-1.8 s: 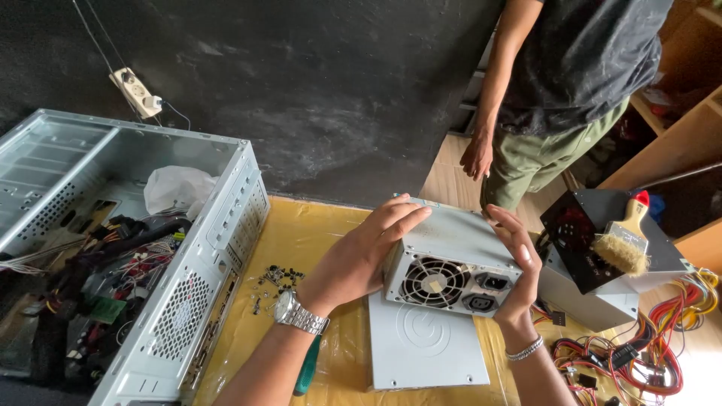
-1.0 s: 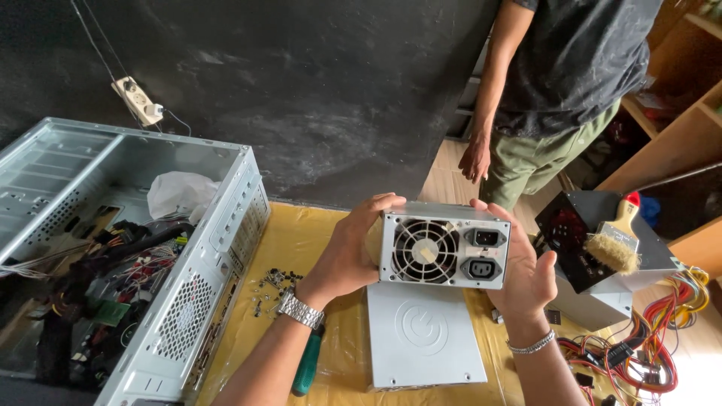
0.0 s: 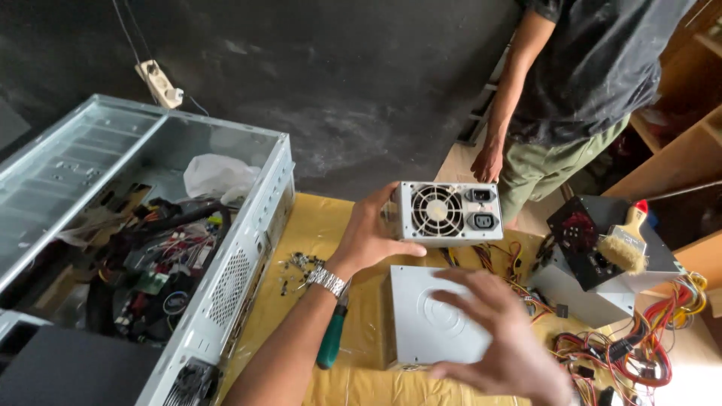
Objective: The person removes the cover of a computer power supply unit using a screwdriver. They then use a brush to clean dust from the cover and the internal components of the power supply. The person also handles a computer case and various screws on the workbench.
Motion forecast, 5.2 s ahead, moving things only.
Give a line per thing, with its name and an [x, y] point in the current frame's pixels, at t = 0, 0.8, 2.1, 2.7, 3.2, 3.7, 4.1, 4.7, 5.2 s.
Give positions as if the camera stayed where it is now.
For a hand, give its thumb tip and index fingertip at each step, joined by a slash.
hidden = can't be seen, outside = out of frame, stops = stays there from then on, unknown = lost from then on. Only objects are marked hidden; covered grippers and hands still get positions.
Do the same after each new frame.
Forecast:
grey power supply with fan grille and two sockets: [448, 213] [443, 209] [379, 134] [367, 134] [391, 141] [392, 145] [358, 156] [357, 180] [359, 185]
light grey power supply body: [438, 318] [473, 357] [496, 373] [505, 390] stops
power supply cover with embossed logo: [442, 314] [484, 352] [509, 369] [519, 383] stops
bundle of coloured power cables: [502, 262] [502, 262] [502, 262] [502, 262] [469, 236] [457, 215] [415, 249] [416, 235] [426, 219]
left hand: [427, 253]/[410, 189] [408, 244]/[397, 188] [377, 193]/[328, 158] [366, 189]/[322, 160] [394, 190]/[328, 152] [395, 189]/[333, 155] [365, 188]/[311, 164] [361, 219]/[316, 189] [354, 231]/[318, 194]
right hand: [424, 377]/[428, 296] outside/[454, 329] outside/[465, 362] [502, 334]/[498, 278] [483, 257]/[475, 214] [461, 224]/[464, 195] [410, 268]/[398, 238] [415, 258]/[407, 231] [444, 251]/[436, 224]

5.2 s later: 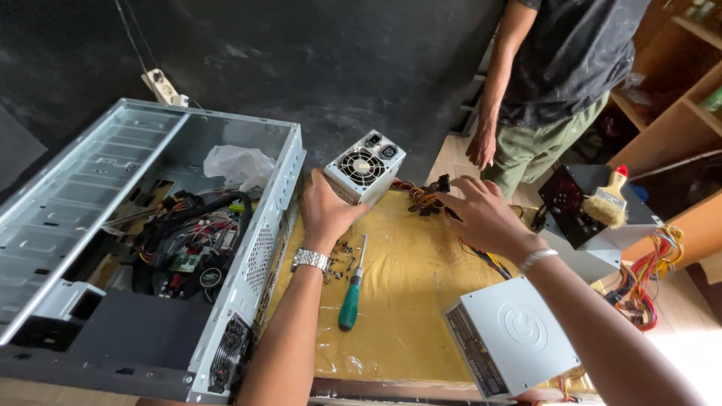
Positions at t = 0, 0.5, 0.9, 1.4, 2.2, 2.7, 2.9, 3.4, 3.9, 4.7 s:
light grey power supply body: [511, 337] [511, 337] [508, 337] [507, 338] [481, 332] [481, 323] [480, 318] [470, 319] stops
power supply cover with embossed logo: [522, 328] [522, 328] [520, 329] [521, 332] [487, 328] [487, 318] [486, 312] [478, 316] stops
green-handled screwdriver: [352, 293] [352, 293] [352, 293] [352, 293] [362, 289] [362, 290] [351, 301] [327, 341] [327, 358] [326, 365]
left hand: [366, 207]/[330, 177] [364, 206]/[329, 182] [370, 202]/[326, 170] [374, 194]/[316, 151] [370, 311]/[351, 310] [366, 309]/[352, 306] [354, 318]/[341, 309] [331, 362]/[318, 341] [329, 386]/[314, 362] [325, 386]/[314, 366]
right hand: [448, 222]/[438, 198] [527, 295]/[516, 261] [533, 321]/[523, 289] [549, 327]/[547, 307] [520, 345]/[512, 309] unknown

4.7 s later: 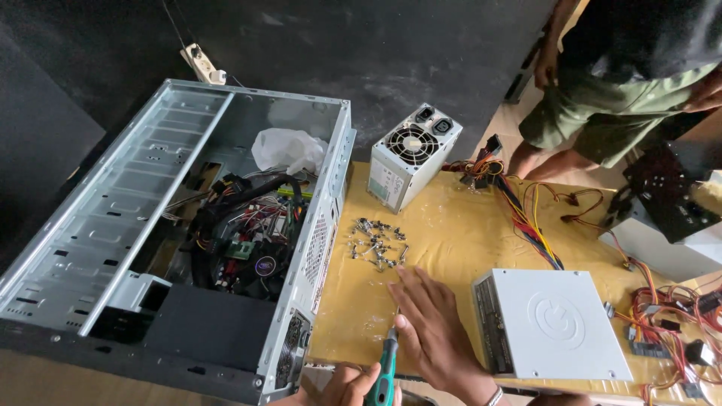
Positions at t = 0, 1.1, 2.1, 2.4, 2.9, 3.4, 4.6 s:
light grey power supply body: [547, 324] [547, 324] [560, 325] [507, 314] [498, 311] [518, 311] [503, 313]
power supply cover with embossed logo: [556, 320] [556, 320] [562, 320] [507, 311] [498, 307] [517, 308] [501, 311]
green-handled screwdriver: [387, 363] [397, 377] outside outside [699, 378] [703, 390] [614, 188]
left hand: [385, 383]/[374, 363] [397, 386]/[392, 367] [544, 383]/[531, 283] [498, 374]/[482, 276] [493, 375]/[459, 270] [592, 366]/[530, 272] [539, 361]/[521, 277]
right hand: [401, 321]/[389, 285] [402, 392]/[392, 358] unknown

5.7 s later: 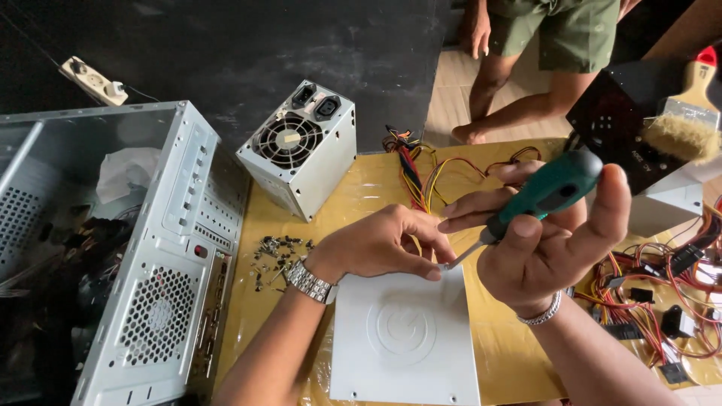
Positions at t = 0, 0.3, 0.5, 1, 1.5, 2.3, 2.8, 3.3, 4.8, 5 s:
green-handled screwdriver: [528, 205] [524, 208] [530, 208] [503, 199] [477, 192] [466, 188] [478, 181] [493, 181] [492, 187] [485, 174]
left hand: [442, 279]/[454, 265] [441, 281]/[450, 268] [446, 282]/[452, 267] [445, 282]/[448, 271] [454, 267]/[446, 268] [462, 271]/[441, 268] [466, 266]/[438, 274] [456, 270]/[443, 272] [459, 269]/[437, 268] [461, 269]/[438, 269]
right hand: [530, 217]/[608, 183] [528, 222]/[605, 192] [534, 222]/[612, 192] [501, 218]/[559, 162] [476, 218]/[498, 148] [465, 212]/[475, 166] [469, 212]/[465, 178] [461, 203]/[480, 162] [463, 206]/[486, 155] [462, 204]/[498, 145]

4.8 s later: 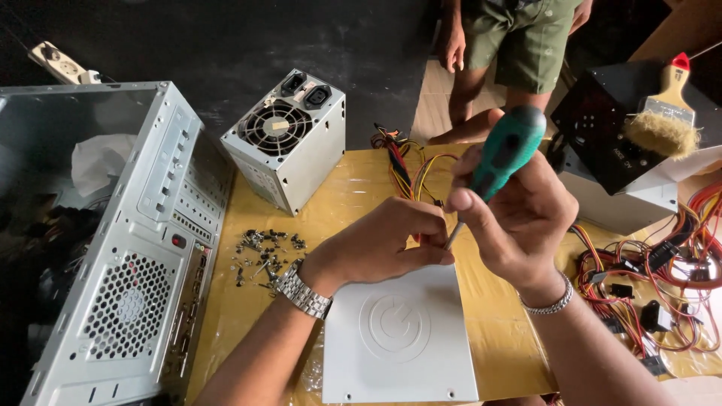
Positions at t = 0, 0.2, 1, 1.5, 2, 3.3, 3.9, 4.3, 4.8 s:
green-handled screwdriver: [492, 171] [485, 159] [493, 164] [504, 168] [497, 173] [503, 160] [496, 161] [499, 157] [545, 149]
left hand: [455, 259]/[432, 258] [458, 259]/[434, 259] [456, 261]/[429, 260] [444, 261]/[442, 265] [426, 262]/[434, 262] [429, 264]/[433, 262] [431, 264]/[433, 262] [435, 262]/[432, 263] [447, 267]/[430, 261]
right hand: [463, 191]/[486, 140] [462, 189]/[499, 129] [460, 186]/[493, 148] [482, 188]/[499, 119] [480, 192]/[511, 126] [501, 172]/[526, 105] [484, 177]/[532, 106] [485, 172]/[520, 110] [536, 151]/[576, 96]

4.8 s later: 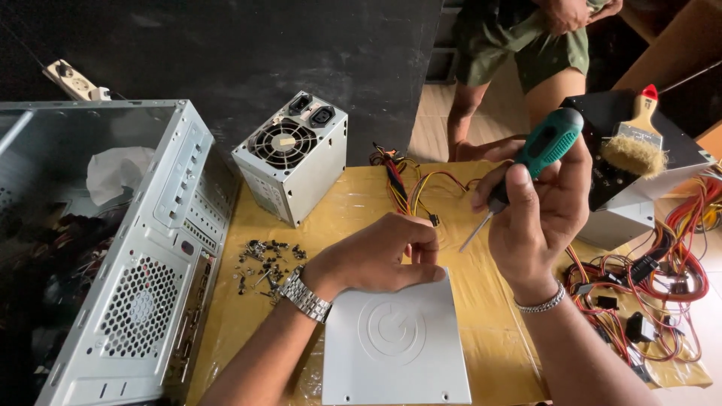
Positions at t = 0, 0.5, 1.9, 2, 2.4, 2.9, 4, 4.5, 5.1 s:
light grey power supply body: [395, 336] [395, 336] [395, 336] [395, 336] [395, 336] [426, 328] [421, 313] [415, 316] [415, 316]
power supply cover with embossed logo: [393, 330] [393, 330] [393, 330] [393, 330] [393, 330] [419, 321] [421, 304] [426, 301] [436, 191]
green-handled screwdriver: [528, 166] [457, 171] [425, 216] [423, 213] [430, 212] [490, 194] [447, 244] stops
left hand: [442, 275]/[426, 269] [434, 271]/[432, 273] [283, 274]/[290, 261] [280, 273]/[287, 255] [286, 268]/[294, 261] [405, 279]/[403, 264] [354, 336]/[394, 254] [353, 330]/[392, 250] [334, 228]/[364, 211]
right hand: [520, 168]/[553, 121] [448, 181]/[460, 136] [435, 217]/[437, 201] [436, 217]/[437, 201] [439, 213]/[438, 190] [460, 183]/[473, 154] [481, 291]/[424, 245] [483, 279]/[434, 252] [485, 169]/[437, 139]

